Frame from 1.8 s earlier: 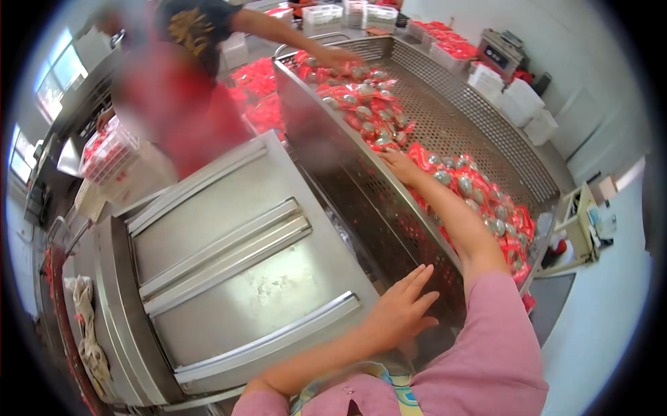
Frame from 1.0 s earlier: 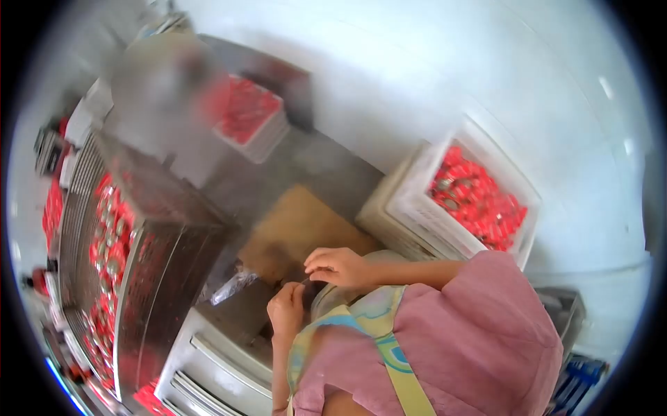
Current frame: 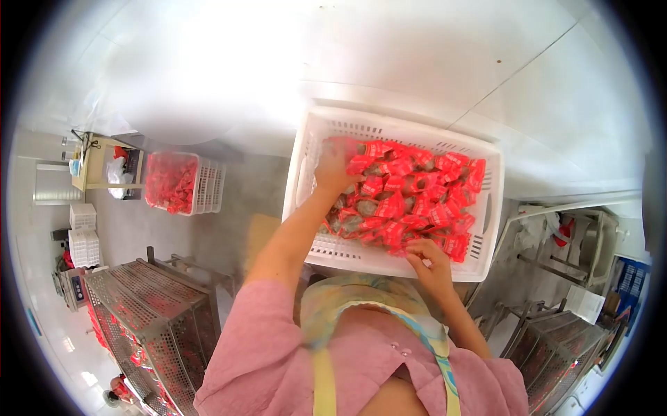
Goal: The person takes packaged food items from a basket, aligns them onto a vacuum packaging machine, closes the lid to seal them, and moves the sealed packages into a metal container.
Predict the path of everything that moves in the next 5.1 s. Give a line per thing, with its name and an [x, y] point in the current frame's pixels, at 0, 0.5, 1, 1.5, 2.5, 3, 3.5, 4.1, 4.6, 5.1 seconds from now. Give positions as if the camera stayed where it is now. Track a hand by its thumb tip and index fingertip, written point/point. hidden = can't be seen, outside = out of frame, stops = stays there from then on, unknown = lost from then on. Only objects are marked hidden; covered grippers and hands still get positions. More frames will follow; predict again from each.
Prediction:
red-edged food packet: hidden hidden hidden [335, 150] [252, 409] outside stops
left hand: [359, 174]/[347, 146] [337, 166]/[334, 160] [310, 238]/[306, 235] [266, 344]/[260, 346] outside outside outside outside outside outside
right hand: [410, 257]/[410, 250] [412, 188]/[414, 177] [375, 160]/[371, 143] [349, 147]/[351, 146] outside/[247, 413] outside outside outside outside outside

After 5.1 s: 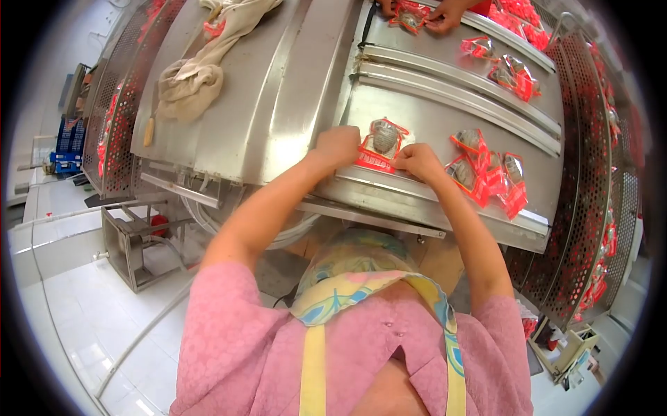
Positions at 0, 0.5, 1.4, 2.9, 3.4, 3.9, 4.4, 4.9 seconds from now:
red-edged food packet: [381, 144] [377, 146] [375, 147] [371, 153] stops
red-edged food packet: [468, 178] [468, 178] [463, 175] [428, 156] [423, 156] [425, 169] [411, 158] [411, 158]
left hand: [357, 148]/[354, 145] [360, 147]/[355, 140] [376, 179]/[374, 174] [434, 167]/[428, 167] [402, 161]/[399, 149] [414, 163]/[412, 153] [473, 164]/[466, 167] [466, 150]/[466, 155]
right hand: [394, 163]/[400, 167] [392, 164]/[398, 165] [472, 190]/[483, 177] [441, 166]/[444, 173] [437, 175]/[446, 181] [443, 175]/[447, 176] [479, 192]/[478, 184] [507, 181]/[497, 178]

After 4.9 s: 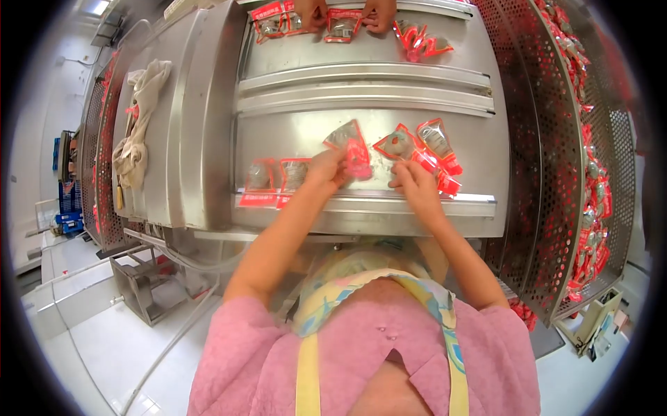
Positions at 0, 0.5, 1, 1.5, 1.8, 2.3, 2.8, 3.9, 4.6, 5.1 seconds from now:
red-edged food packet: [349, 147] [349, 159] [351, 159] [349, 165] [348, 165] [349, 169] [350, 166] [341, 176] [335, 178] [335, 178]
red-edged food packet: [401, 147] [401, 147] [401, 147] [401, 147] [401, 147] [401, 147] [401, 147] [401, 147] [394, 152] [391, 161]
left hand: [346, 147]/[348, 152] [352, 171]/[352, 176] [332, 181]/[336, 175] [319, 166]/[320, 148] [322, 172]/[325, 154] [318, 174]/[321, 159] [320, 183]/[326, 157] [325, 212]/[329, 198] [391, 164]/[384, 168] [378, 182]/[371, 172]
right hand: [397, 168]/[392, 166] [361, 165]/[360, 171] [362, 178]/[366, 183] [362, 185]/[375, 190] [361, 186]/[372, 189] [360, 184]/[371, 186] [360, 185]/[373, 186] [383, 205]/[383, 196] [427, 173]/[425, 167] [407, 177]/[416, 180]

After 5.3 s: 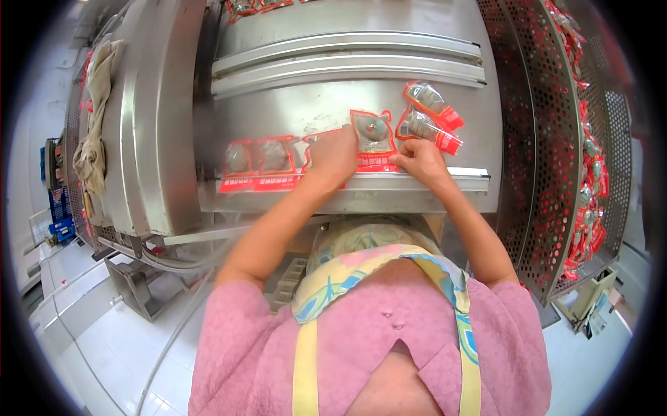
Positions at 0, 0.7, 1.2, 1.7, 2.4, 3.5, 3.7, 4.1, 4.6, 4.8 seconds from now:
red-edged food packet: [373, 138] [369, 152] stops
red-edged food packet: [427, 129] [426, 130] [417, 142] [422, 143] [421, 157] [414, 149] stops
red-edged food packet: [431, 103] [431, 103] [431, 103] [431, 103] [431, 103] [455, 130] [455, 130] [454, 144] [457, 157] [461, 155]
left hand: [355, 159]/[346, 139] [361, 193]/[368, 175] [422, 155]/[419, 165] [407, 160]/[400, 145] [399, 154]/[395, 129] [469, 145]/[465, 147] [470, 150]/[464, 147] [447, 157]/[442, 135] [447, 166]/[444, 138] [458, 186]/[468, 166]
right hand: [392, 159]/[403, 160] [444, 147]/[454, 138] [438, 150]/[440, 161] [443, 153]/[446, 156] [441, 165]/[445, 166] [483, 133]/[479, 139] [479, 145]/[478, 151] [477, 163]/[480, 161] [479, 168]/[481, 170] [477, 167]/[480, 169]

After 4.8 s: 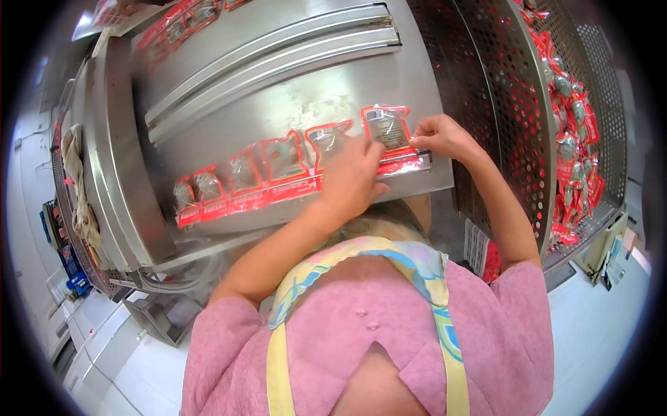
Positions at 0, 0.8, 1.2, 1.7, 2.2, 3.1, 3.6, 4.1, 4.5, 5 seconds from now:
steel vacuum machine lid: [108, 172] [108, 172] [108, 172] [108, 172] [106, 225] [79, 214] [182, 127] [222, 110] [198, 113] [162, 112]
left hand: [380, 174]/[384, 150] [363, 192]/[367, 178] [346, 212]/[347, 206] [255, 278]/[249, 273] [197, 315]/[200, 315] [115, 350]/[104, 351] [203, 301]/[202, 299] [240, 276]/[235, 271] [206, 325]/[186, 315] [131, 273]/[122, 268]
right hand: [413, 143]/[419, 143] [401, 167]/[405, 150] [378, 191]/[374, 173] [283, 227]/[276, 218] [130, 309]/[116, 300] [138, 360]/[127, 353] [290, 304]/[301, 305] [319, 265]/[328, 263] [321, 273]/[317, 262] [137, 252]/[127, 229]

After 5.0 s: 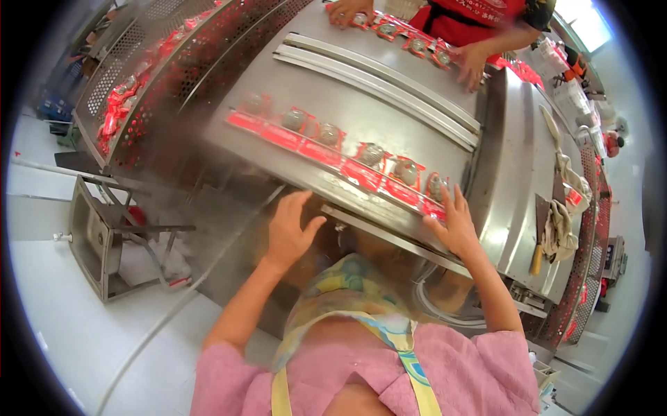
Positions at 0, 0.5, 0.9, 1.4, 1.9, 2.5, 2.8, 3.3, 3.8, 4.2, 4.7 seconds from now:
bunch of red food packets: [289, 127] [282, 120] [305, 112] [294, 95] [104, 84] [116, 86] hidden hidden hidden hidden hidden
bunch of red food packets: [429, 194] [398, 169] [417, 164] [323, 65] [141, 59] [136, 67] hidden hidden hidden hidden hidden
left hand: [321, 218]/[308, 192] [299, 121]/[280, 83] [317, 100]/[318, 98] [293, 65]/[301, 77] [102, 74]/[109, 77] [124, 93]/[116, 82] [136, 76]/[132, 67] [273, 3]/outside [371, 375]/[398, 378] outside [387, 414]/[388, 414]
right hand: [425, 220]/[444, 187] [384, 157]/[405, 138] [405, 129]/[408, 128] [293, 47]/[314, 41] [125, 64]/[132, 45] [127, 75]/[133, 64] [140, 99]/[147, 80] [273, 310]/[282, 309] [296, 383]/[303, 384] outside outside

